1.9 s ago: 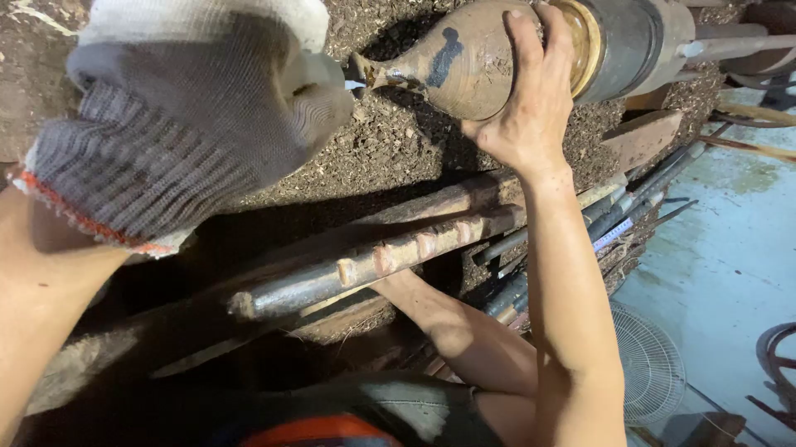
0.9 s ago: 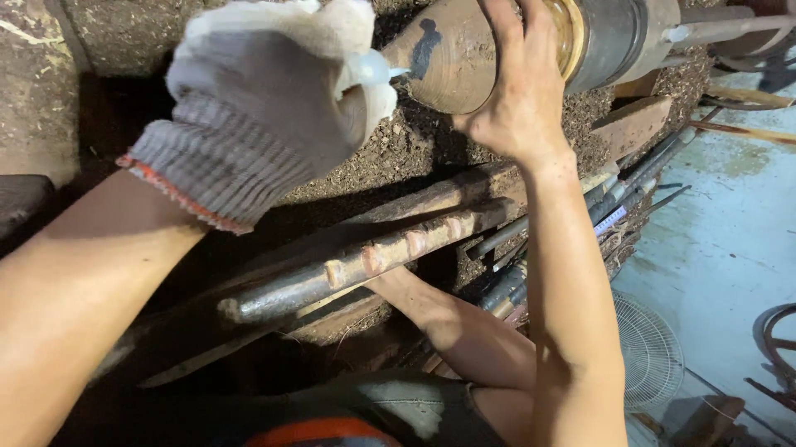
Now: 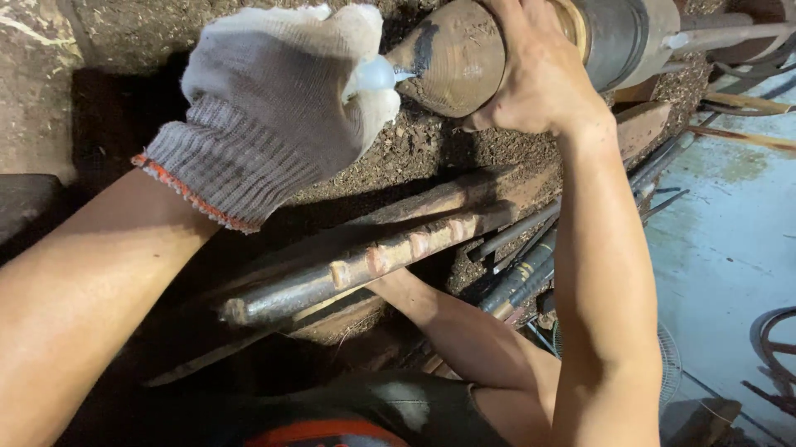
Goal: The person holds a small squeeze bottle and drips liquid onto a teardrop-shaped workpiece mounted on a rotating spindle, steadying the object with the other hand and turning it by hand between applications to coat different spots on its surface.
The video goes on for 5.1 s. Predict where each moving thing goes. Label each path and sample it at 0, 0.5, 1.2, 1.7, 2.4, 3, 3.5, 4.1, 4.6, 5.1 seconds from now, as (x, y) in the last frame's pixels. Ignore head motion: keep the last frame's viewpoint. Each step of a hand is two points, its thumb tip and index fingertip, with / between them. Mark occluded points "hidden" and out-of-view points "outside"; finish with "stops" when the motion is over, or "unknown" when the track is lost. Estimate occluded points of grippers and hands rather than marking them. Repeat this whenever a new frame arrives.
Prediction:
small translucent squeeze bottle: (373, 76) (380, 82) (380, 84) outside outside outside outside outside outside outside
teardrop-shaped wooden workpiece: (458, 57) (458, 57) (457, 54) (463, 33) (465, 20) (465, 20) (458, 66) (479, 49) stops
left hand: (387, 82)/(354, 57) (392, 98)/(359, 56) (394, 94)/(361, 62) (245, 26)/outside unknown
right hand: (471, 120)/outside (476, 124)/outside (474, 122)/outside (472, 106)/outside (209, 126)/(192, 109) (317, 200)/(289, 176) (436, 129)/(440, 102) (386, 84)/(367, 16) (385, 76)/(375, 22) (392, 75)/(378, 11)

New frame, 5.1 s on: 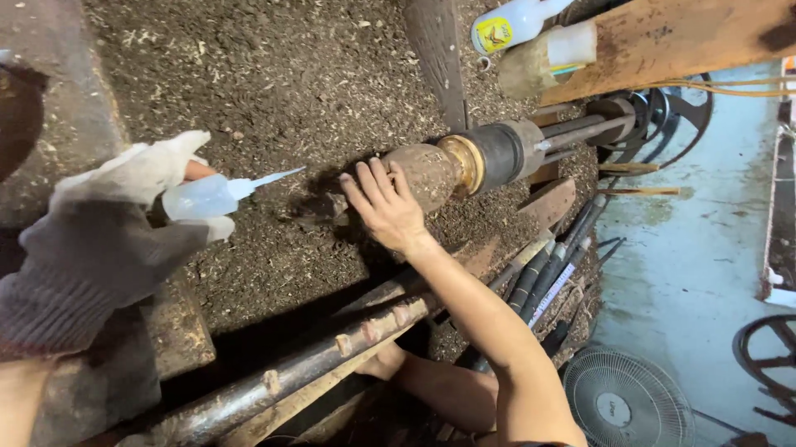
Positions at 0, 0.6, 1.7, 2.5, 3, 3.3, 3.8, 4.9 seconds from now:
small translucent squeeze bottle: (201, 197) (196, 204) (280, 225) (354, 199) (352, 202) (358, 192) (354, 192) (348, 193)
teardrop-shaped wooden workpiece: (415, 179) (408, 174) (407, 188) (408, 169) stops
left hand: (224, 220)/(199, 164) (226, 224)/(205, 162) (291, 245)/(276, 184) (377, 210)/(351, 194) (374, 210)/(344, 196) (379, 201)/(352, 197) (374, 202)/(347, 204) (371, 203)/(342, 187)
right hand: (362, 204)/(347, 173) (384, 203)/(350, 187) (433, 224)/(417, 148) (413, 200)/(433, 153) (413, 203)/(432, 155) (409, 202)/(433, 157) (413, 201)/(432, 152) (437, 198)/(416, 129)

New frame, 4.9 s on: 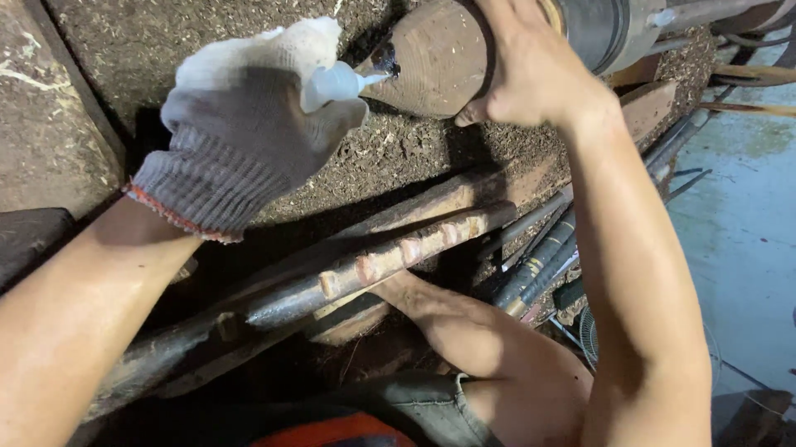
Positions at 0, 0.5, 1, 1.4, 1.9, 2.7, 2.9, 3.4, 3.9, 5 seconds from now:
small translucent squeeze bottle: (333, 84) (353, 96) (354, 98) (340, 88) (366, 107) (370, 107) (359, 107) (360, 107) outside outside
left hand: (365, 104)/(327, 76) (378, 116)/(348, 97) (368, 103)/(352, 99) (361, 102)/(335, 79) (360, 121)/(334, 103) (382, 115)/(359, 94) (371, 129)/(326, 133) (369, 132)/(329, 129) (153, 81)/(120, 37) outside
right hand: (477, 114)/outside (466, 106)/(471, 4) (464, 106)/(472, 9) (457, 110)/(472, 7) (450, 112)/(468, 8) (455, 121)/(465, 0) (453, 120)/(465, 3) (455, 121)/(468, 4) (404, 90)/outside (299, 222)/(258, 206)

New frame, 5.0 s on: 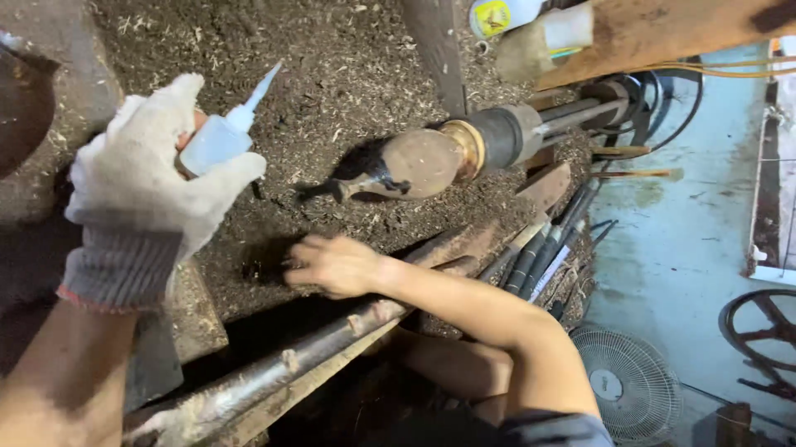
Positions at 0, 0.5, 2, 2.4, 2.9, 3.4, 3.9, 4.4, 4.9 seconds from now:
small translucent squeeze bottle: (216, 144) (218, 154) (242, 164) (240, 164) (243, 170) (342, 187) (413, 183) (416, 188) (422, 191)
left hand: (256, 152)/(201, 122) (252, 170)/(197, 97) (275, 191)/(229, 107) (274, 189)/(227, 115) (274, 201)/(254, 171) (357, 205)/(333, 195) (428, 198)/(406, 171) (429, 200)/(413, 169) (429, 204)/(412, 180)
right hand: (321, 286)/(288, 278) (360, 191)/(345, 167) (365, 198)/(366, 168) (413, 221)/(443, 150) (371, 229)/(365, 188) (421, 204)/(473, 151) (436, 230)/(473, 205) (439, 210)/(465, 190) (439, 208)/(464, 188)

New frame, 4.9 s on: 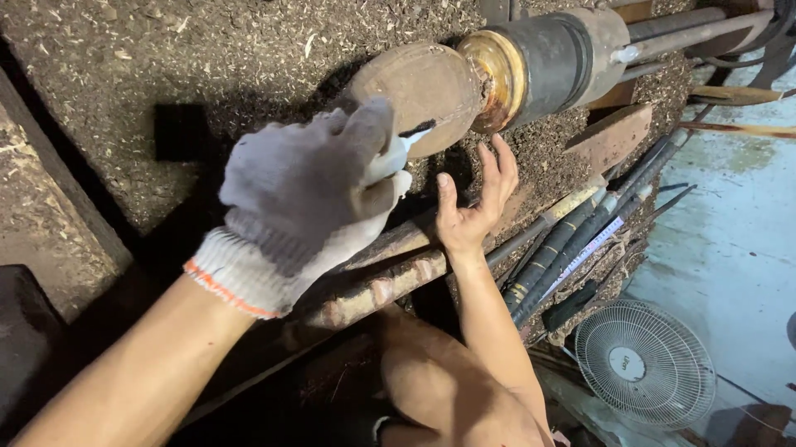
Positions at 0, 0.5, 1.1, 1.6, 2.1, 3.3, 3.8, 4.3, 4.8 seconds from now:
small translucent squeeze bottle: (386, 158) (347, 168) (345, 167) (341, 169) (304, 162) (279, 147) (332, 162) (389, 169) (413, 168)
left hand: (393, 181)/(370, 137) (352, 159)/(355, 178) (359, 188)/(331, 151) (353, 179)/(323, 153) (313, 173)/(291, 144) (301, 154)/(270, 135) (361, 189)/(331, 116) (408, 179)/(390, 124) (431, 180)/(420, 120)
right hand: (440, 171)/(481, 144) (440, 170)/(479, 143) (435, 168)/(474, 140) (431, 168)/(470, 138) (431, 167)/(468, 137) (429, 166)/(468, 135) (498, 134)/(538, 107) (533, 98)/(542, 67) (469, 186)/(464, 174)

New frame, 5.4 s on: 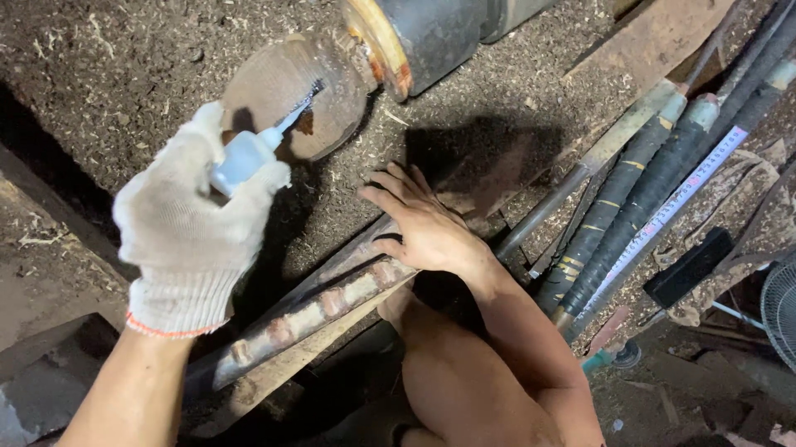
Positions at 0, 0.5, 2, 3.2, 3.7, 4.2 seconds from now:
small translucent squeeze bottle: (244, 160) (75, 222) (6, 181) (4, 211) (15, 207) (18, 214)
teardrop-shaped wooden workpiece: (296, 97) (296, 97) (296, 99) (303, 100) (272, 107) (305, 109)
left hand: (269, 153)/(234, 144) (116, 233)/(56, 176) (10, 187)/outside (41, 230)/outside (58, 228)/outside (72, 226)/outside
right hand: (377, 246)/(363, 190) (369, 255)/(348, 219) (324, 98)/(342, 47) (242, 165)/(209, 131) (269, 131)/(291, 42) (374, 147)/(364, 55)

